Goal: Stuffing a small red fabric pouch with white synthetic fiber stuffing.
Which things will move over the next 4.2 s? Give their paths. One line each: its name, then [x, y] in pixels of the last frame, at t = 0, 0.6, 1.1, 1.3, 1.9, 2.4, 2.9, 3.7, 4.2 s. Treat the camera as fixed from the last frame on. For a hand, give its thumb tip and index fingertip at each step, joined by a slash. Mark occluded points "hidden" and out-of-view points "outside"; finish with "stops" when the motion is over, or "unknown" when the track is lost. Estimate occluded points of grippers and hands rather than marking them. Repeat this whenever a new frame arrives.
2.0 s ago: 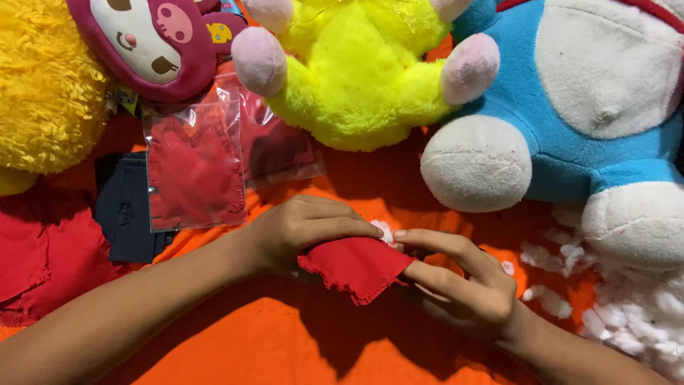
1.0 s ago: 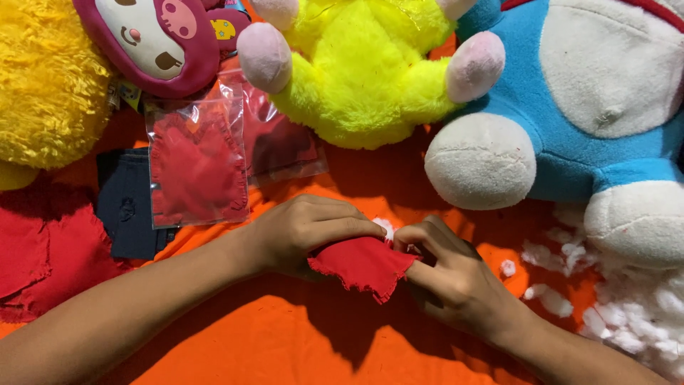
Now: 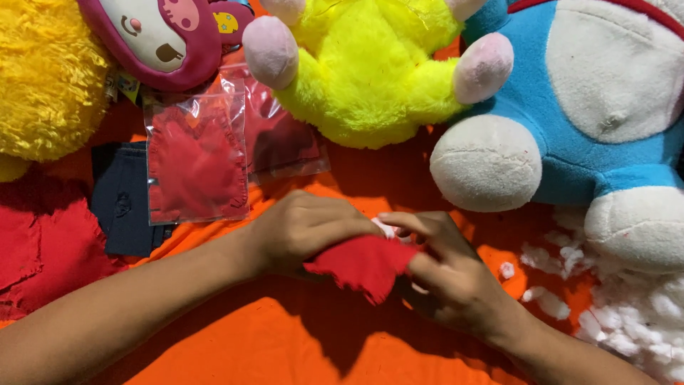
red fabric pouch: [363, 265] [364, 242] [355, 214] [350, 229] [360, 245] [365, 257] [363, 250] [360, 247] [362, 261]
left hand: [339, 281]/[379, 225] [356, 229]/[371, 205] [352, 221]/[355, 191] [360, 233]/[357, 201] [356, 264]/[368, 222] [357, 238]/[372, 221] [355, 259]/[369, 222] [352, 262]/[370, 219] [359, 242]/[374, 227]
right hand: [395, 277]/[417, 272] [400, 268]/[396, 241] [416, 253]/[405, 245] [401, 256]/[401, 240] [444, 290]/[436, 263] [414, 261]/[431, 251] [404, 273]/[413, 236] [406, 266]/[410, 247] [394, 278]/[400, 256]

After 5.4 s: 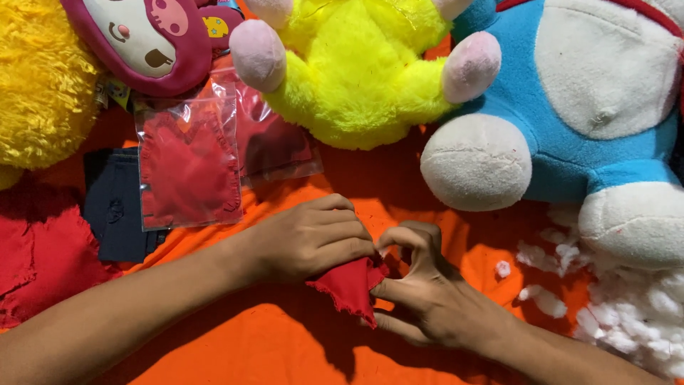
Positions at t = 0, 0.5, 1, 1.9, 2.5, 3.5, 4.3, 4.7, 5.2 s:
red fabric pouch: [351, 283] [394, 249] [382, 254] [380, 272] [375, 279] [341, 191] [347, 269] [351, 293] [358, 279]
clump of white stuffing: [372, 222] [372, 222] [372, 222] [372, 222] [372, 222] [372, 222] [398, 255] [397, 254] [423, 254]
left hand: [361, 250]/[374, 248] [345, 241]/[360, 221] [361, 265]/[372, 228] [357, 283]/[390, 236] [347, 266]/[383, 231] [315, 172]/[328, 171] [355, 289]/[360, 227] [363, 264]/[388, 259] [352, 251]/[384, 237]
right hand: [366, 316]/[385, 300] [424, 274]/[441, 277] [382, 286]/[388, 270] [378, 302]/[393, 284] [370, 309]/[384, 289] [386, 284]/[429, 235] [398, 265]/[400, 249] [407, 262]/[395, 236] [435, 276]/[447, 265]

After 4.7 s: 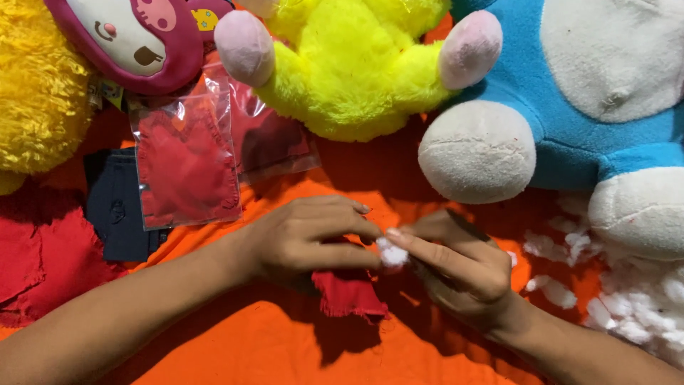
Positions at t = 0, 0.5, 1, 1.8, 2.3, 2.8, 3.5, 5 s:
red fabric pouch: [347, 292] [354, 277] [350, 241] [351, 249] [354, 258] [356, 262] [360, 260] [370, 263]
clump of white stuffing: [392, 252] [418, 253] [393, 233] hidden hidden hidden hidden hidden
left hand: [358, 263]/[385, 256] [347, 249]/[381, 233] [354, 251]/[366, 210] [353, 252]/[363, 224] [346, 273]/[369, 242] [330, 265]/[370, 235] [343, 260]/[365, 231] [357, 262]/[367, 236]
right hand: [406, 258]/[392, 232] [434, 272]/[445, 262] [405, 268]/[389, 250] [379, 279]/[379, 252] [392, 274]/[384, 254] [387, 292]/[385, 269] [392, 277]/[389, 257] [388, 279]/[384, 273]

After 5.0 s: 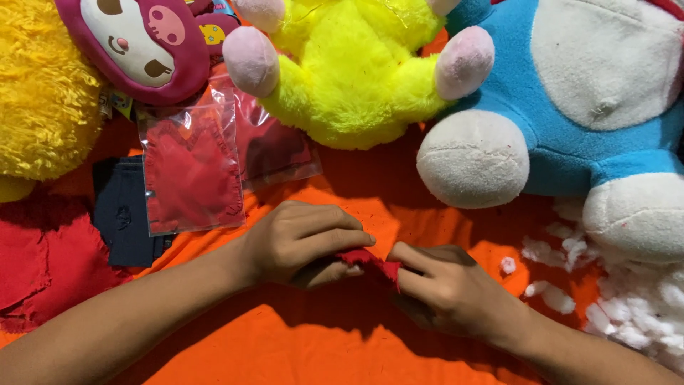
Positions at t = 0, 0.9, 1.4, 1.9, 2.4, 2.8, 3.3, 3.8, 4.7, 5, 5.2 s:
red fabric pouch: [371, 265] [344, 222] [349, 240] [355, 250] [357, 251] [357, 249] [376, 210] [367, 225] [372, 299] [385, 306] [382, 298]
clump of white stuffing: hidden [410, 244] [399, 258] [386, 263] hidden hidden hidden hidden hidden hidden hidden
left hand: [358, 263]/[368, 238] [317, 208]/[325, 198] [341, 232]/[334, 214] [344, 242]/[337, 222] [354, 251]/[339, 228] [359, 253]/[347, 216] [362, 243]/[378, 232] [357, 262]/[374, 250] [348, 293]/[367, 285] [369, 305]/[379, 293] [374, 314]/[382, 278]
right hand: [388, 282]/[385, 276] [420, 273]/[424, 247] [418, 282]/[411, 272] [392, 275]/[392, 260] [389, 270]/[385, 258] [383, 286]/[380, 274] [398, 256]/[387, 241] [396, 264]/[395, 253] [374, 314]/[381, 293] [373, 320]/[386, 305] [385, 309]/[400, 301]

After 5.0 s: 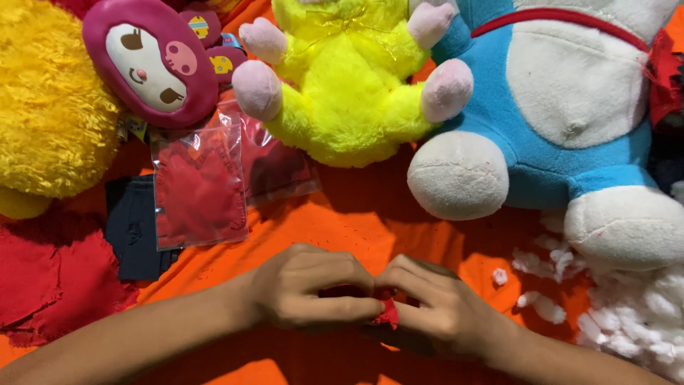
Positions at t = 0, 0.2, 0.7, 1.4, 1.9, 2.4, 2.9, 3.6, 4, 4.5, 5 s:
red fabric pouch: [383, 310] [379, 302] [388, 310] [386, 308] [389, 306] [383, 303] [387, 316] [384, 313] [378, 311] [379, 298] [379, 294]
left hand: [367, 310]/[376, 298] [372, 316]/[378, 283] [376, 310]/[381, 302] [370, 308]/[383, 296] [385, 310]/[397, 280] [379, 317]/[388, 285] [381, 320]/[382, 301] [383, 316]/[382, 298] [384, 315]/[384, 293] [380, 316]/[375, 278] [379, 311]/[372, 275]
right hand: [371, 323]/[384, 311] [382, 312]/[397, 306] [365, 329]/[385, 317] [379, 318]/[396, 311] [375, 324]/[389, 310] [363, 353]/[378, 321] [363, 340]/[386, 327] [370, 319]/[400, 322] [374, 317]/[389, 315] [369, 315]/[371, 295] [373, 304]/[377, 291]

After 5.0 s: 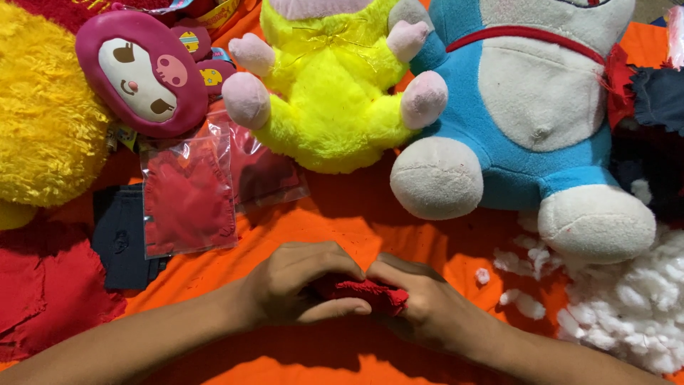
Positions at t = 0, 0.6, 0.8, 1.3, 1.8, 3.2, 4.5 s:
red fabric pouch: [366, 295] [353, 268] [346, 264] [332, 256] [334, 261] [354, 259] [351, 275]
left hand: [365, 310]/[358, 276] [357, 294]/[333, 249] [351, 282]/[351, 242] [345, 271]/[342, 238] [344, 278]/[349, 236] [355, 292]/[356, 208] [343, 277]/[338, 258]
right hand: [360, 306]/[364, 293] [381, 283]/[400, 256] [382, 273]/[401, 254] [469, 306]/[473, 263] [433, 246]/[433, 236] [374, 303]/[377, 287] [384, 298]/[382, 282]

